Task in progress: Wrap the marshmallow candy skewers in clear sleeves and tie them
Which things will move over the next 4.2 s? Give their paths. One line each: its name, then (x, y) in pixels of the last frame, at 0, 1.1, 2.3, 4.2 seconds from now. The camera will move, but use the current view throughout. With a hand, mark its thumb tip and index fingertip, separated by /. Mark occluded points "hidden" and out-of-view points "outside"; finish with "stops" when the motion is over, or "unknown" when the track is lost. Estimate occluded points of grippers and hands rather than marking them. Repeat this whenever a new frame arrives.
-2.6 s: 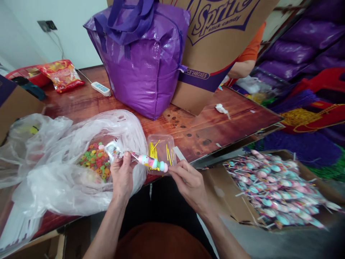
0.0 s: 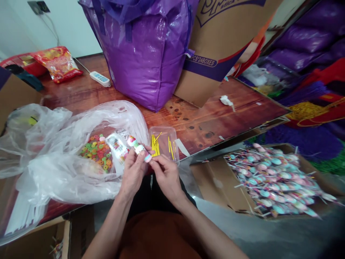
pastel marshmallow skewer: (139, 149) (129, 147) (123, 146) (140, 144)
single clear printed sleeve: (124, 146) (123, 145) (122, 144) (140, 142)
left hand: (144, 150)/(145, 147) (137, 151)/(140, 148) (129, 159)/(132, 156) (141, 163)/(130, 166)
right hand: (151, 160)/(147, 165) (145, 166)/(146, 178) (156, 151)/(155, 155) (144, 161)/(148, 163)

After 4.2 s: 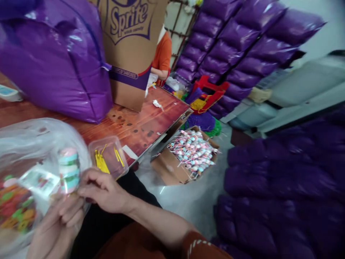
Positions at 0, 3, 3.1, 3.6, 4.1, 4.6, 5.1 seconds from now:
left hand: (74, 194)/(61, 204) (2, 251)/outside outside (48, 191)/(41, 189) (44, 185)/(14, 179) (47, 188)/(13, 180) (46, 187)/(26, 176)
right hand: (73, 192)/(84, 190) (170, 161)/(171, 152) (150, 170)/(150, 159) (114, 161)/(115, 158) (100, 174)/(99, 172) (60, 184)/(54, 180) (60, 187)/(56, 173)

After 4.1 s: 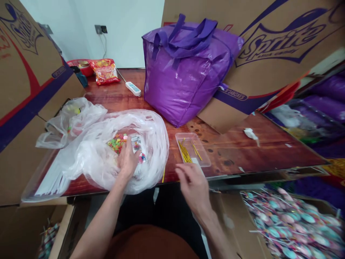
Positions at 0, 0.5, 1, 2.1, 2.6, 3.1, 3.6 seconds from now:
stack of printed sleeves: (137, 148) (139, 148) (140, 148) (165, 172) (206, 148) (195, 149) (199, 150)
clear plastic tub of gold twist ties: (192, 150) (192, 150) (192, 150) (192, 150) (192, 150) (200, 148) (200, 149)
left hand: (138, 151)/(130, 138) (139, 153)/(129, 138) (141, 152)/(135, 139) (166, 174)/(169, 169) (186, 169)/(182, 162) (167, 170)/(164, 169) (173, 160)/(171, 160)
right hand: (181, 169)/(177, 166) (146, 156)/(143, 150) (144, 158)/(145, 147) (171, 181)/(167, 179) (214, 159)/(209, 165) (212, 154)/(212, 154) (209, 164)/(205, 163)

